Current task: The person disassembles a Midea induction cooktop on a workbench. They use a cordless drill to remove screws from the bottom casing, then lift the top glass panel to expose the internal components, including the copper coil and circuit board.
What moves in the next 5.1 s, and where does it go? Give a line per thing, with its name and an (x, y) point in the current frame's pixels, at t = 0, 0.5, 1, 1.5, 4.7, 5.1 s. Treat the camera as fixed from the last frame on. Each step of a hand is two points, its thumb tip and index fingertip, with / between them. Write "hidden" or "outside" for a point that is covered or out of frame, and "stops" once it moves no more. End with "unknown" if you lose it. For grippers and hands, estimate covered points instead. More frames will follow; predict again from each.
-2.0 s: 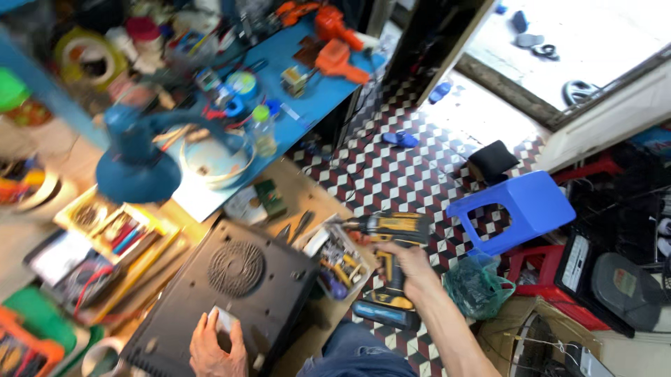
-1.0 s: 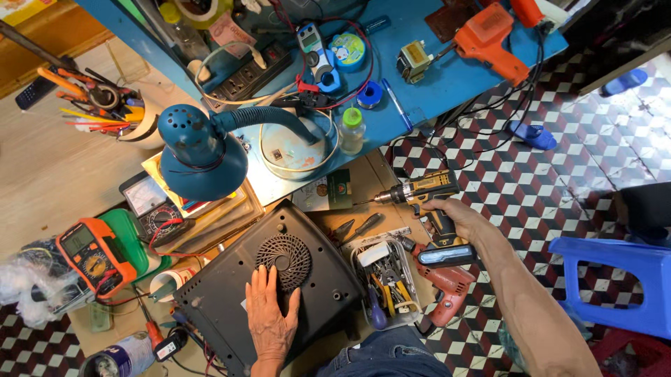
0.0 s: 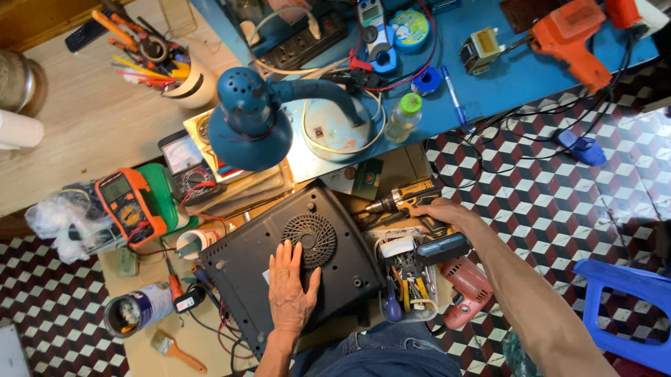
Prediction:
yellow and black cordless drill: (423, 213) (417, 209) (423, 220) (415, 227) (401, 184) (401, 184)
black cooktop base with copper coil and fan: (290, 267) (290, 267) (295, 263) (288, 267) (285, 251) (295, 250)
left hand: (316, 270)/(295, 245) (273, 290)/(244, 274) (227, 295)/(225, 292) (223, 296)/(219, 287) (207, 269)/(219, 262) (230, 264)/(247, 259)
right hand: (411, 214)/(413, 218) (415, 216)/(425, 215) (415, 228)/(432, 225) (414, 241)/(432, 230) (338, 306)/(361, 298) (349, 294)/(378, 280)

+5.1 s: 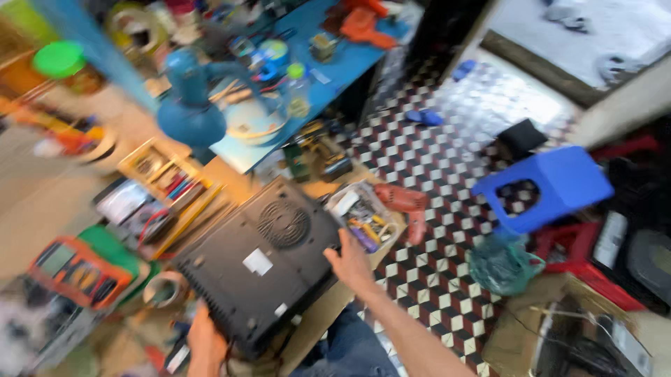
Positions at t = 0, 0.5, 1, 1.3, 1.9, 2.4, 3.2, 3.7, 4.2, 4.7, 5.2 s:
black cooktop base with copper coil and fan: (262, 262) (285, 245) (261, 251) (266, 251) (271, 264) (277, 305) (295, 317) (304, 308) (305, 305) (327, 318) (368, 356)
black glass Midea cooktop top panel: hidden hidden hidden hidden hidden (258, 274) (274, 287) (280, 282) (277, 275) (316, 304) (346, 326)
left hand: (203, 295)/(219, 285) (207, 283)/(222, 275) (181, 264)/(174, 261) (178, 271)/(191, 268) (182, 294)/(201, 286) (186, 353)/(221, 333) (223, 337)/(211, 336) (231, 340)/(195, 344) (236, 340)/(208, 339) (241, 363)/(250, 358) outside/(284, 376)
right hand: (327, 250)/(344, 227) (336, 234)/(351, 210) (281, 186)/(290, 174) (280, 191)/(291, 179) (288, 208)/(297, 188) (312, 257)/(319, 211) (341, 235)/(340, 234) (342, 226)/(346, 235) (336, 222)/(338, 232) (368, 235)/(367, 251) (382, 268)/(392, 276)

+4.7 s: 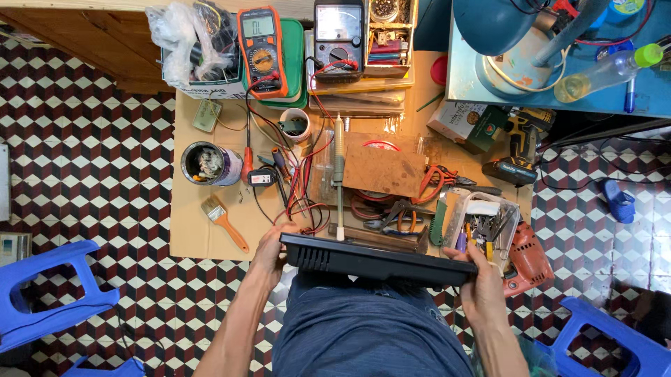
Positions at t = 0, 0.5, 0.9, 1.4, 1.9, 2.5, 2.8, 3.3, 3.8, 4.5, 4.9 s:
black cooktop base with copper coil and fan: (375, 266) (372, 317) hidden hidden hidden hidden hidden hidden hidden hidden (417, 184)
black glass Midea cooktop top panel: (377, 248) (376, 282) (356, 298) (388, 193) (395, 167) (388, 159) (386, 159) (382, 160) (369, 165) (367, 161) (373, 175)
left hand: (290, 227)/(296, 229) (295, 259)/(305, 265) (258, 291)/(266, 288) (317, 193)/(310, 168) (325, 157)/(320, 140) (320, 146)/(311, 134) (316, 147)/(305, 135) (313, 141)/(302, 127) (292, 134)/(289, 118) (293, 117)/(283, 108) (277, 149)/(270, 136)
right hand: (473, 245)/(457, 255) (443, 274)/(444, 288) (438, 257)/(427, 256) (457, 173)/(452, 164) (463, 157)/(466, 151) (465, 152)/(466, 147) (466, 153)/(469, 146) (465, 168)/(464, 162) (475, 178)/(472, 174) (481, 174)/(472, 168) (491, 146)/(480, 141)

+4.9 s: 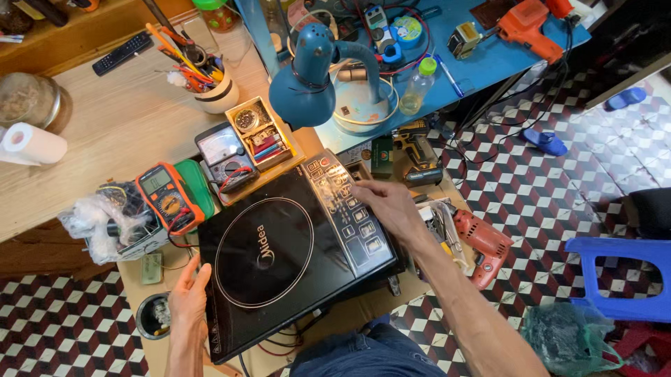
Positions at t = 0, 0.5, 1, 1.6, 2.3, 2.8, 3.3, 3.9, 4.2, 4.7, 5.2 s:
black glass Midea cooktop top panel: (291, 251) (264, 236) (266, 233) (243, 224) (251, 241) (234, 257) (248, 267) (228, 247) (224, 237) (234, 228) (239, 240)
left hand: (207, 267)/(201, 257) (194, 268)/(201, 262) (189, 261)/(196, 256) (171, 253)/(176, 248) (175, 280)/(181, 278) (193, 310)/(200, 307) (234, 350)/(246, 336) (225, 306)/(191, 274) (210, 277)/(194, 256) (215, 265)/(202, 256) (209, 271)/(199, 266)
right hand: (354, 191)/(353, 187) (307, 149)/(321, 161) (304, 142)/(320, 158) (311, 143)/(327, 160) (286, 153)/(306, 165) (255, 142)/(297, 164) (196, 108)/(254, 142) (167, 118)/(233, 146) (250, 144)/(256, 135) (340, 180)/(340, 176) (349, 181)/(351, 180)

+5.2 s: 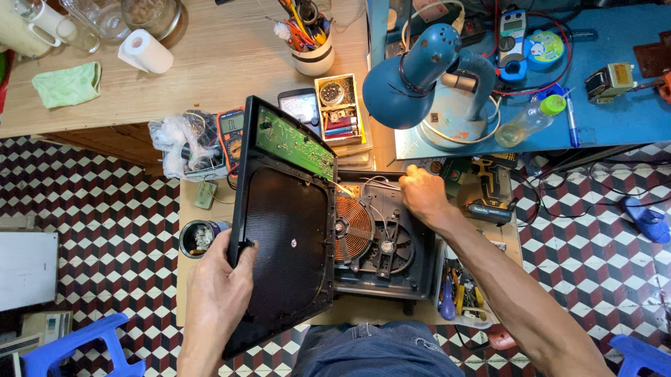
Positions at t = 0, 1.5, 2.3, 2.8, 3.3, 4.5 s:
black glass Midea cooktop top panel: (285, 225) (287, 233) (273, 214) (274, 212) (279, 211) (276, 201)
left hand: (251, 247)/(243, 237) (246, 253)/(245, 246) (244, 240)/(240, 233) (247, 236)/(243, 231) (249, 236)/(240, 224) (254, 236)/(245, 221)
right hand: (406, 192)/(409, 192) (407, 225)/(408, 220) (356, 190)/(356, 187) (357, 188)/(354, 188) stops

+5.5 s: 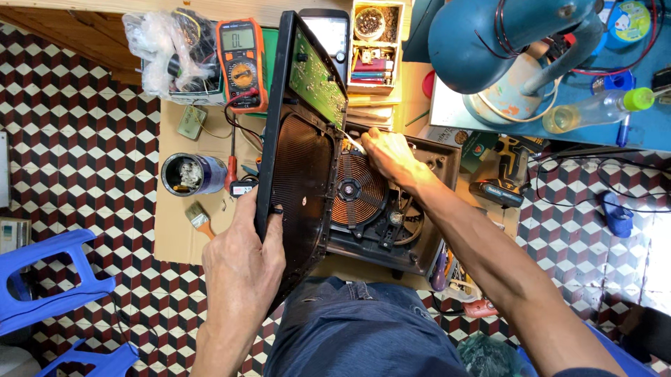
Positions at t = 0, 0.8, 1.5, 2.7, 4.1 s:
black glass Midea cooktop top panel: (302, 168) (303, 176) (290, 230) (301, 264) (182, 189)
left hand: (276, 217)/(263, 190) (275, 219)/(262, 192) (232, 273)/(229, 248) (226, 298)/(248, 297) (113, 170)/(141, 180)
right hand: (373, 148)/(373, 145) (365, 145)/(370, 149) (386, 181)/(374, 161) (338, 207)/(339, 194) (224, 184)/(237, 181)

